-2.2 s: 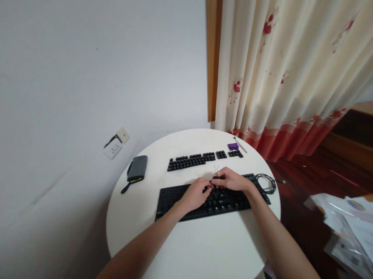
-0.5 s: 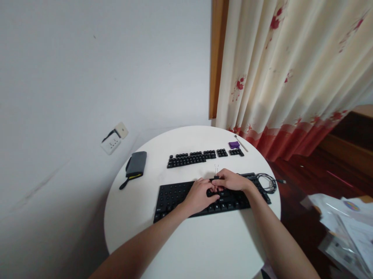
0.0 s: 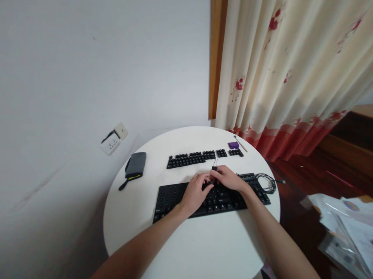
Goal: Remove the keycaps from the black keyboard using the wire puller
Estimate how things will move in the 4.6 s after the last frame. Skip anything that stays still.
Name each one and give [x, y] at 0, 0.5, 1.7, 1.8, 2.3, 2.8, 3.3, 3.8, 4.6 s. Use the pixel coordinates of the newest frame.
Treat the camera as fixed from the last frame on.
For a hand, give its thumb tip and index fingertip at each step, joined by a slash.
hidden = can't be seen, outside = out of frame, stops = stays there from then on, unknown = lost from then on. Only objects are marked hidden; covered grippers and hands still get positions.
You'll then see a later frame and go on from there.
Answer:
wire keycap puller: [214, 168] [214, 166] [233, 154] [234, 153] [234, 153] [233, 153] [233, 153] [233, 154] [226, 158]
black keycap: [210, 182] [210, 180] [208, 170] [210, 169] [209, 161] stops
left hand: [212, 185]/[212, 179] [210, 182]/[212, 180] [209, 173]/[209, 172] [211, 170]/[210, 169] [211, 164]/[208, 156] [208, 162]/[205, 154] [208, 162]/[204, 153] [219, 190]/[220, 187] [225, 198]/[229, 193]
right hand: [209, 171]/[213, 180] [208, 170]/[211, 177] [227, 152]/[223, 163] [228, 152]/[224, 162] [229, 152]/[225, 162] [228, 152]/[224, 162] [228, 153]/[223, 163] [228, 153]/[223, 163] [222, 156]/[219, 167]

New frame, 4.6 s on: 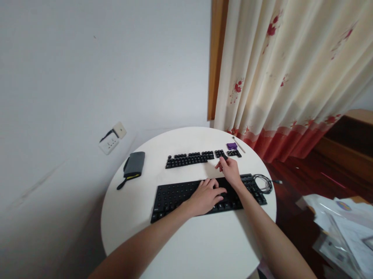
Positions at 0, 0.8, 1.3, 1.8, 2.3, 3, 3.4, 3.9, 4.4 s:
wire keycap puller: [224, 158] [222, 160] [222, 160] [222, 160] [222, 160] [222, 160] [222, 159] [240, 152] [239, 153]
black keyboard with cable: [207, 197] [197, 198] stops
wide black keycap: hidden hidden hidden hidden hidden [211, 190] [207, 186] [212, 166] [212, 161]
left hand: [223, 198]/[227, 193] [221, 200]/[219, 196] [221, 198]/[218, 196] [220, 197]/[218, 196] [220, 199]/[219, 191] [212, 194]/[213, 191] [209, 189]/[211, 187] [210, 169]/[209, 167] [213, 163]/[212, 160]
right hand: [220, 157]/[217, 167] [217, 159]/[217, 169] [217, 160]/[216, 169] [216, 160]/[216, 169] [216, 160]/[216, 169] [217, 160]/[216, 169] [218, 159]/[217, 169] [237, 150]/[230, 157] [237, 150]/[230, 158]

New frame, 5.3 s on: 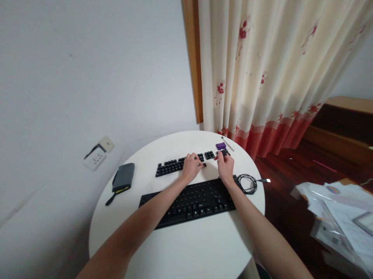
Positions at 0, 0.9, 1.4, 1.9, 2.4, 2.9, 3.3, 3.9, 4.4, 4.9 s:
wire keycap puller: [223, 153] [223, 154] [224, 153] [223, 153] [223, 153] [231, 149] [236, 168] [234, 183] [236, 180] [230, 183]
left hand: [204, 165]/[203, 166] [202, 164]/[201, 162] [202, 163]/[202, 160] [204, 163]/[204, 162] [202, 161]/[202, 158] [208, 176]/[212, 177] [224, 188]/[228, 187] [224, 192]/[227, 193] [233, 198]/[229, 193] [229, 195]/[228, 193]
right hand: [221, 152]/[216, 160] [220, 152]/[215, 160] [220, 152]/[216, 160] [220, 152]/[215, 160] [220, 152]/[215, 160] [227, 148]/[225, 153] [232, 170]/[233, 176] [229, 187]/[230, 191] [232, 183]/[232, 189] [227, 188]/[227, 192]

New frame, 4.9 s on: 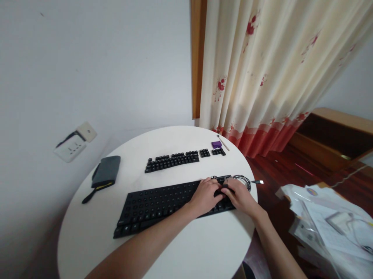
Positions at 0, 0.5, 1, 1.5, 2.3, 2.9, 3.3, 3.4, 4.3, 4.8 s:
wire keycap puller: [226, 184] [225, 178] [233, 183] [233, 182] [236, 179] [237, 178] [237, 178] [238, 178] [238, 177] [231, 181]
black keycap: hidden hidden [226, 187] [225, 185] [224, 188] [216, 158] stops
left hand: [224, 196]/[222, 193] [224, 197]/[221, 194] [225, 194]/[226, 189] [223, 193]/[228, 190] [222, 190]/[225, 187] [217, 160]/[217, 159] [217, 156]/[216, 155] [216, 156]/[216, 155] [220, 167]/[223, 168] [223, 186]/[227, 188]
right hand: [222, 189]/[222, 193] [224, 181]/[223, 188] [231, 185]/[226, 188] [230, 184]/[227, 189] [233, 182]/[230, 191] [235, 180]/[231, 188] [235, 181]/[231, 188] [235, 181]/[231, 188] [236, 180]/[236, 187] [230, 184]/[228, 189]

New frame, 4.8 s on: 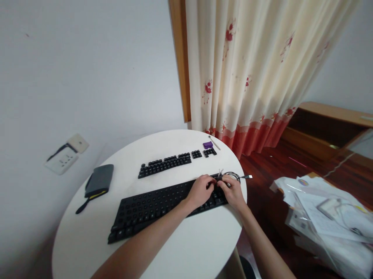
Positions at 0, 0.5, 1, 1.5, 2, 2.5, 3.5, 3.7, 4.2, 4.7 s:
wire keycap puller: [220, 178] [220, 178] [221, 177] [222, 176] [227, 175] [226, 175] [230, 173] stops
black keycap: hidden hidden hidden hidden [218, 183] [219, 180] [211, 157] [210, 155] stops
left hand: [213, 184]/[217, 185] [220, 193]/[217, 190] [220, 193]/[218, 190] [220, 192]/[218, 190] [219, 189]/[219, 185] [218, 189]/[221, 184] [213, 159]/[212, 157] [213, 159]/[210, 152] [212, 156]/[208, 149] [212, 155]/[208, 148]
right hand: [219, 181]/[218, 186] [218, 182]/[219, 187] [219, 181]/[220, 186] [220, 179]/[221, 186] [225, 177]/[222, 181] [223, 178]/[223, 183] [227, 174]/[223, 180] stops

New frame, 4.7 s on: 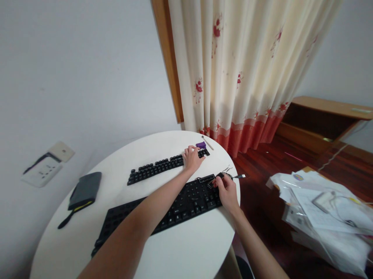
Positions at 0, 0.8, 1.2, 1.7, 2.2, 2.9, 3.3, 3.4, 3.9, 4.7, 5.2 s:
black keycap: hidden hidden hidden hidden [215, 185] [215, 183] [216, 183] [216, 183] [209, 175] [205, 156] [206, 155]
left hand: [204, 157]/[200, 150] [214, 193]/[215, 190] [216, 194]/[214, 191] [215, 193]/[214, 191] [215, 191]/[215, 188] [215, 192]/[217, 187] [216, 194]/[218, 189] [216, 194]/[218, 189] [210, 177]/[211, 175] [209, 159]/[207, 157] [208, 158]/[206, 152]
right hand: [218, 177]/[216, 184] [215, 181]/[214, 187] [216, 180]/[217, 187] [217, 182]/[217, 188] [220, 180]/[219, 184] [220, 180]/[219, 185] [220, 179]/[220, 186] [220, 179]/[220, 186] [226, 176]/[225, 185] stops

